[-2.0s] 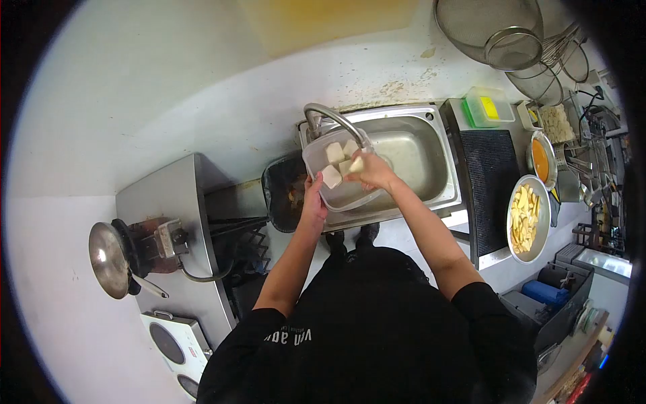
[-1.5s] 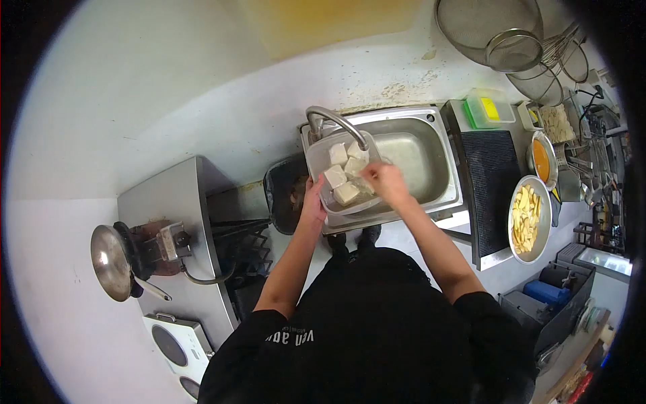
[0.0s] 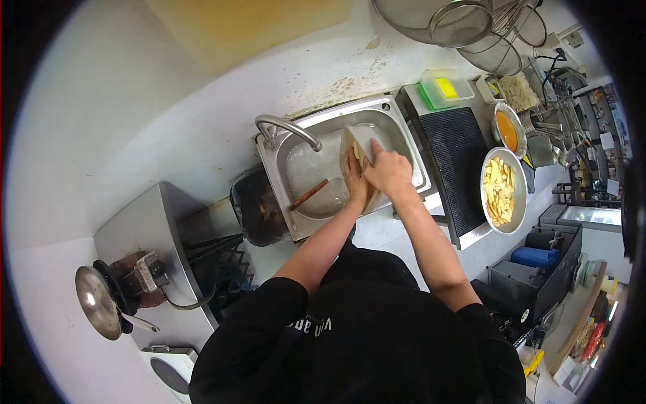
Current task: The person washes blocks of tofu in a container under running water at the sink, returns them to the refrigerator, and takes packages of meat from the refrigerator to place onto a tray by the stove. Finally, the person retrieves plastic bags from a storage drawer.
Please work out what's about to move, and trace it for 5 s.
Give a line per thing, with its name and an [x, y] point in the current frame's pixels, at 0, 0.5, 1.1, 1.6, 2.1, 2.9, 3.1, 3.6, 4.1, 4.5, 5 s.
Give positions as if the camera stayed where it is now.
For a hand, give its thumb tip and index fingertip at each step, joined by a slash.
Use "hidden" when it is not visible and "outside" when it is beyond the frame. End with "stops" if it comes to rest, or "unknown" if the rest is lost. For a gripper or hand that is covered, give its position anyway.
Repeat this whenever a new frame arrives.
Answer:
clear plastic container of tofu blocks: [363, 167] [350, 170] [336, 173] [342, 171] [350, 173] [349, 177] [347, 177] [339, 178] [350, 175] [373, 166] [400, 165]
metal faucet handle: [272, 132] [272, 132] [272, 132] [272, 132] [272, 132] [285, 127] [286, 124] [287, 123] [273, 121] [279, 130] [279, 130]
left hand: [370, 162]/[352, 146] [351, 162]/[334, 145] [331, 156]/[330, 141] [333, 154]/[324, 137] [336, 167]/[328, 153] [291, 130]/[288, 131] [291, 126]/[287, 128] [293, 130]/[290, 129] [283, 130]/[280, 128] [349, 160]/[353, 163] [382, 159]/[388, 158]
right hand: [368, 160]/[376, 141] [378, 171]/[379, 162] [369, 171]/[364, 164] [374, 170]/[368, 163] [382, 168]/[376, 162] [383, 176]/[378, 169] [381, 177]/[377, 169] [373, 179]/[370, 172] [386, 182]/[381, 174] [407, 178]/[403, 170] [423, 195]/[430, 184]

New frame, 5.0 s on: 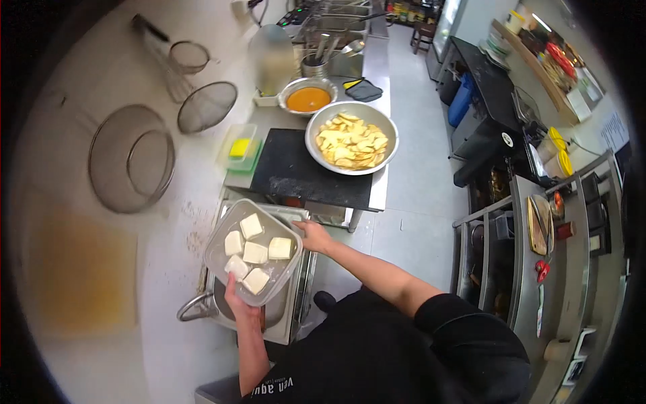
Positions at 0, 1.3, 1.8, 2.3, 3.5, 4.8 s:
clear plastic container of tofu blocks: [253, 251] [485, 72] [482, 52] [451, 20] outside outside
glass refrigerator door: hidden [444, 26] [444, 26] [444, 26] [444, 26] [470, 28]
left hand: [230, 273]/[239, 262] [472, 62]/[476, 69] [472, 39]/[476, 45] [444, 13]/[446, 18] outside outside
right hand: [296, 237]/[293, 224] [503, 83]/[497, 86] [496, 61]/[490, 66] [461, 24]/[458, 26] outside outside

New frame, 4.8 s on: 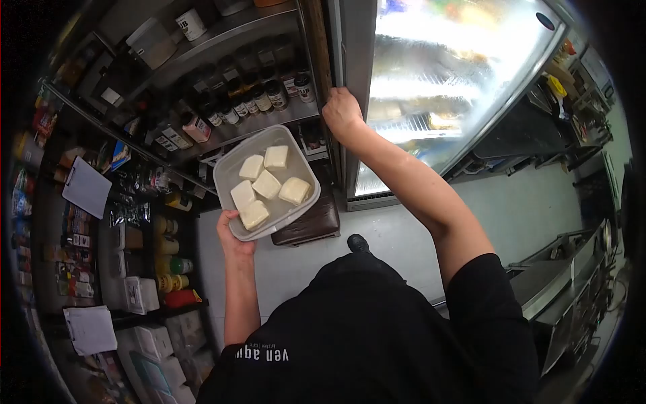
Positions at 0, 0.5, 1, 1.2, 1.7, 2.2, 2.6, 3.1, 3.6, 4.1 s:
clear plastic container of tofu blocks: [266, 183] [299, 196] [356, 199] [376, 200] [410, 189] [419, 193] [410, 205] [404, 206] [402, 203] [402, 210]
glass refrigerator door: [444, 91] [506, 175] [496, 219] [467, 203] stops
left hand: [234, 212]/[242, 195] [262, 216]/[276, 202] unknown
right hand: [333, 120]/[335, 114] [405, 246]/[418, 252] [473, 280]/[484, 275] [449, 288]/[457, 287] [419, 215]/[423, 212] [436, 220]/[436, 216] [428, 230]/[427, 228] [418, 233]/[417, 230] stops

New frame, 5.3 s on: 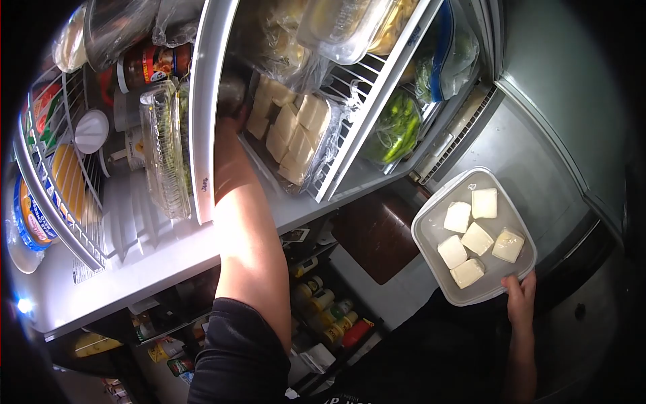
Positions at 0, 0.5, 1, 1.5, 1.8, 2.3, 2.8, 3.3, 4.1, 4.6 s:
clear plastic container of tofu blocks: [474, 237] [479, 234] [472, 238] [482, 396] outside outside outside hidden hidden hidden
glass refrigerator door: [565, 106] [565, 106] [565, 106] [565, 106] hidden hidden hidden [48, 214] stops
left hand: [216, 85]/[222, 92] [218, 82]/[223, 90] [262, 113]/[235, 114] outside unknown
right hand: [508, 281]/[513, 258] [513, 278]/[518, 255] [508, 291]/[511, 273] outside outside outside outside unknown

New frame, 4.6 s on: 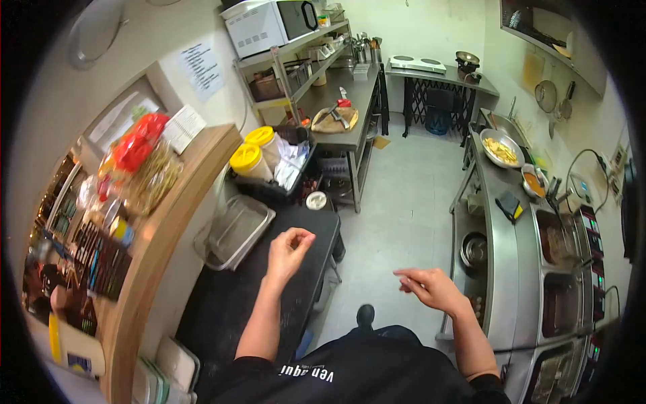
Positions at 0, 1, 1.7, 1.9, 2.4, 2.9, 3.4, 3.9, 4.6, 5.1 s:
white rectangular plastic tray: hidden outside outside outside [317, 5] [350, 58] [372, 189] [335, 403] hidden hidden
left hand: [314, 238]/[311, 237] [330, 16]/[328, 8] [304, 6]/outside [305, 4]/outside outside/[303, 0] [371, 78]/[358, 81] [412, 217]/[404, 226] [378, 401]/[373, 403] unknown
right hand: [405, 281]/[398, 273] [330, 7]/[331, 9] outside outside [333, 10]/[334, 8] [333, 49]/[318, 53] [339, 182]/[329, 194] [300, 380]/[296, 387] unknown

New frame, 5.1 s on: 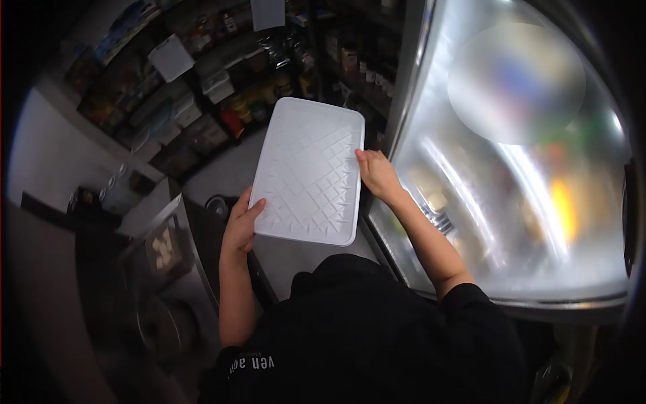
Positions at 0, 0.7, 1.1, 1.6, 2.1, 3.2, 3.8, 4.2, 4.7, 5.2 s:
clear plastic container of tofu blocks: [165, 250] [165, 250] [165, 250] [165, 250] [165, 250] [165, 250] [165, 250] [165, 250] [160, 262] [275, 284]
glass refrigerator door: [505, 162] [482, 190] [433, 208] [369, 357] [361, 361] stops
white rectangular plastic tray: [308, 172] [257, 104] [267, 137] [330, 176] [395, 198] [431, 187] stops
left hand: [265, 201]/[265, 186] [252, 114]/[261, 112] [263, 131]/[270, 136] [320, 171]/[332, 173] [373, 190]/[381, 185] [422, 177]/[421, 182] [410, 193]/[404, 204] [383, 248]/[377, 253] [406, 179]/[406, 195] [417, 178]/[421, 184]
right hand: [361, 151]/[361, 157] [380, 123]/[385, 125] [288, 178]/[295, 190] [271, 312]/[279, 319] [291, 324]/[299, 323] [252, 293]/[258, 290] [165, 281]/[170, 284] [152, 249]/[150, 251] [151, 249]/[149, 251] [248, 283]/[253, 294]

